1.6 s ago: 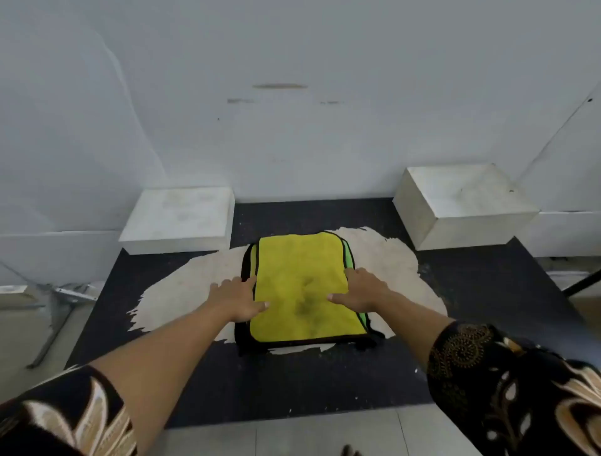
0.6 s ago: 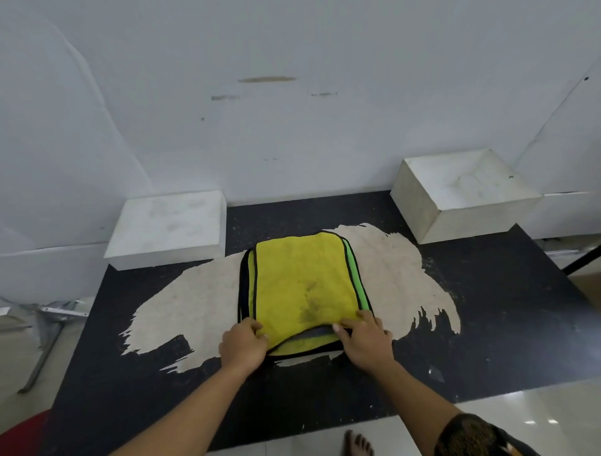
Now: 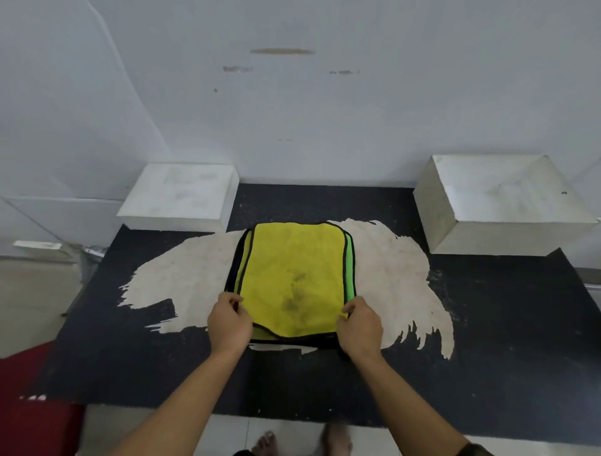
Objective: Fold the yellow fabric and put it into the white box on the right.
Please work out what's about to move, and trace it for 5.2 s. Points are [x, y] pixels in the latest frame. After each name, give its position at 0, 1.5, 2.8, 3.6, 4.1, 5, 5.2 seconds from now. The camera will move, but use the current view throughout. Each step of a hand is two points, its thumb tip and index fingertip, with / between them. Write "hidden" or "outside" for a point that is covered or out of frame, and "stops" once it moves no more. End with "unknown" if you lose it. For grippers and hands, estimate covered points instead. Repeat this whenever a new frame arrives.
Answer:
yellow cloth with gray back and black trim: [294, 279] [291, 264] [413, 235] [433, 346] [434, 347] [437, 350] [436, 344]
left hand: [236, 309]/[241, 298] [243, 260]/[245, 260] [340, 218]/[345, 191] [381, 381]/[364, 356] [381, 385]/[368, 370] [380, 412]/[389, 394] [394, 390]/[386, 388]
right hand: [345, 320]/[343, 313] [331, 264]/[330, 265] [490, 228]/[489, 213] [508, 381]/[498, 360] [512, 384]/[505, 376] [484, 396]/[524, 407] [500, 440]/[503, 395]

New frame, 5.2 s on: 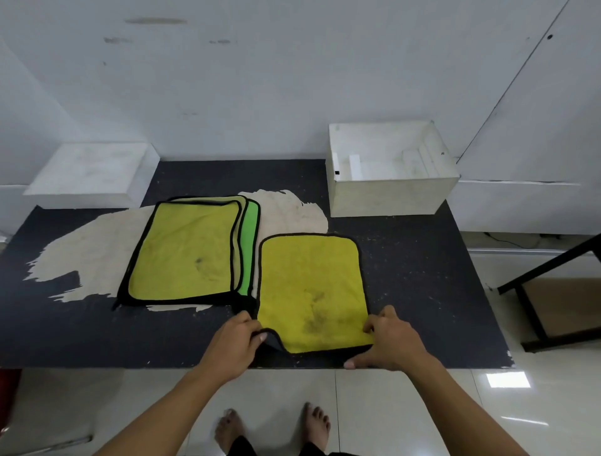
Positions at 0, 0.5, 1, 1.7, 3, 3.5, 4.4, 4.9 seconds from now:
yellow cloth with gray back and black trim: [312, 293] [314, 294] [313, 272] [309, 259] [310, 264] [329, 278] [331, 291] [337, 292]
left hand: [265, 333]/[262, 333] [261, 337]/[264, 336] [255, 260]/[256, 267] [257, 239]/[253, 240] [268, 281]/[262, 286] [278, 295]/[275, 297] [285, 300]/[277, 308] [336, 272]/[330, 271]
right hand: [345, 366]/[365, 333] [374, 335]/[375, 333] [374, 258]/[374, 262] [359, 233]/[363, 231] [354, 274]/[365, 281] [379, 295]/[385, 296] [383, 301]/[398, 297] [375, 288]/[377, 285]

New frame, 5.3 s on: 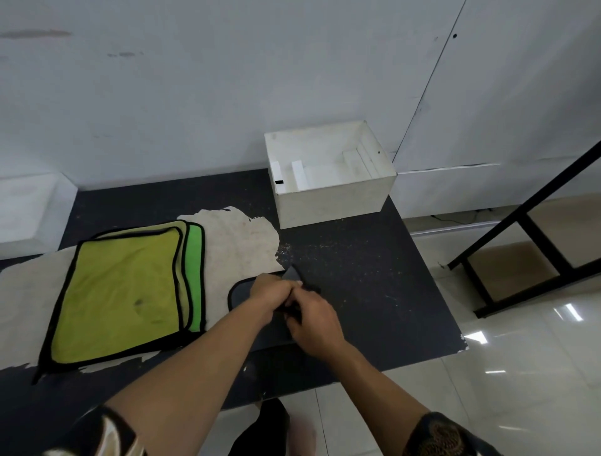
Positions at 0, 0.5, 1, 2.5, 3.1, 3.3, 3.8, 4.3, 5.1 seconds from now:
yellow cloth with gray back and black trim: [280, 315] [270, 316] [265, 307] [263, 311] [261, 310] [259, 309] [259, 312] [265, 313] [284, 314]
left hand: [302, 284]/[296, 292] [302, 286]/[293, 285] [259, 277]/[263, 276] [249, 332]/[231, 306] [248, 311]/[228, 284] [261, 324]/[252, 293] [254, 326]/[240, 294] [247, 323]/[231, 307] [274, 293]/[276, 292]
right hand: [288, 315]/[287, 304] [281, 334]/[284, 324] [274, 323]/[279, 310] [290, 334]/[287, 326] [273, 320]/[276, 308] [271, 328]/[263, 290] [267, 324]/[275, 282] [288, 313]/[291, 318] [303, 319]/[306, 297]

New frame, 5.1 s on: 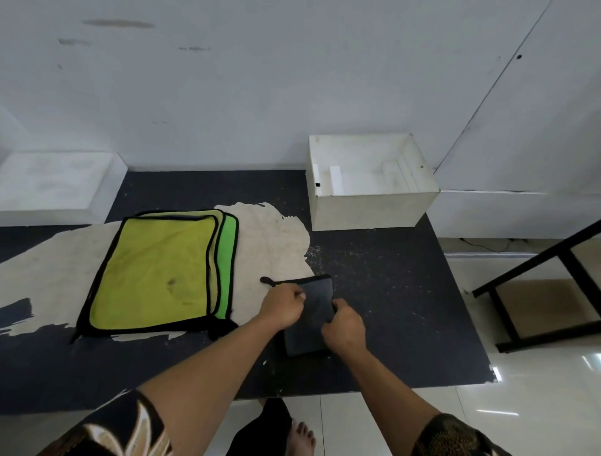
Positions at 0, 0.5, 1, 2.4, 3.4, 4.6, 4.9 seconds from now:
yellow cloth with gray back and black trim: [309, 315] [300, 320] [300, 314] [291, 316] [273, 280] [382, 163] [380, 177]
left hand: [302, 293]/[303, 293] [310, 287]/[305, 291] [288, 291]/[294, 284] [283, 325]/[269, 302] [269, 277]/[269, 272] [372, 171]/[366, 168] [372, 191]/[369, 190]
right hand: [327, 323]/[332, 302] [313, 324]/[311, 303] [313, 340]/[308, 319] [299, 328]/[308, 314] [271, 273]/[275, 269] [392, 158]/[393, 146] [388, 170]/[384, 164]

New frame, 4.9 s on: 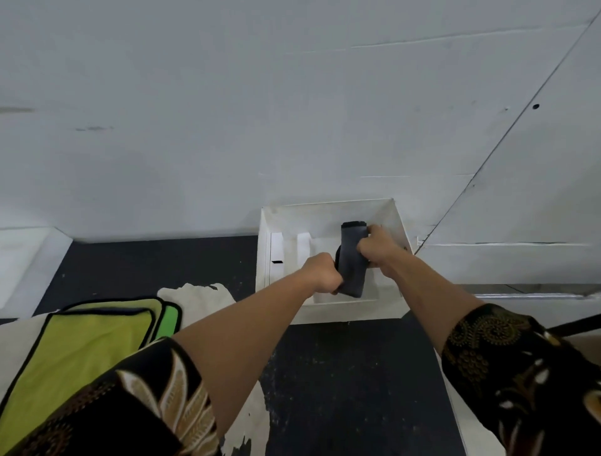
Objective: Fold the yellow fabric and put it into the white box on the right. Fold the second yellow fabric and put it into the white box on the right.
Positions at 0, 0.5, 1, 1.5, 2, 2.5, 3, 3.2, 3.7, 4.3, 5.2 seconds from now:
yellow cloth with gray back and black trim: [73, 355] [73, 355] [73, 355] [73, 355] [73, 355] [73, 355] [73, 355] [87, 381] [93, 380] [91, 379] [86, 369]
left hand: [337, 285]/[336, 280] [321, 276]/[320, 280] [313, 267]/[310, 254] [254, 279]/[248, 252] [46, 416]/[41, 365] outside outside outside outside outside outside
right hand: [364, 249]/[360, 236] [338, 267]/[344, 260] [334, 273]/[345, 269] [276, 275]/[302, 249] [90, 416]/[136, 366] outside/[78, 434] outside outside [117, 453]/[127, 452] [82, 437]/outside [67, 425]/[63, 406]

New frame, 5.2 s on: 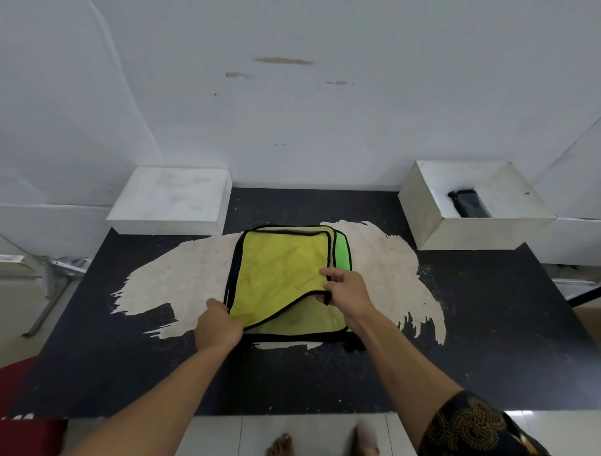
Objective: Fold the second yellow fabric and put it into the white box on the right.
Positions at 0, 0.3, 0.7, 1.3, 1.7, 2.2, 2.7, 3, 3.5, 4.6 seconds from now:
yellow cloth with gray back and black trim: [281, 273] [282, 267] [286, 266] [311, 236] [366, 226] [398, 301] [409, 312] [407, 321] stops
left hand: [234, 322]/[225, 312] [234, 294]/[235, 295] [232, 275]/[235, 264] [257, 226]/[273, 211] [317, 213]/[331, 195] [364, 315]/[368, 307] [380, 351]/[390, 345] [376, 362]/[378, 345] [384, 379]/[381, 366] [410, 390]/[394, 383]
right hand: [325, 286]/[318, 274] [332, 271]/[331, 272] [338, 280]/[334, 271] [376, 232]/[369, 217] [447, 224]/[441, 204] [471, 333]/[459, 317] [490, 351]/[489, 342] [492, 361]/[488, 353] [497, 369]/[490, 360] [471, 380]/[470, 370]

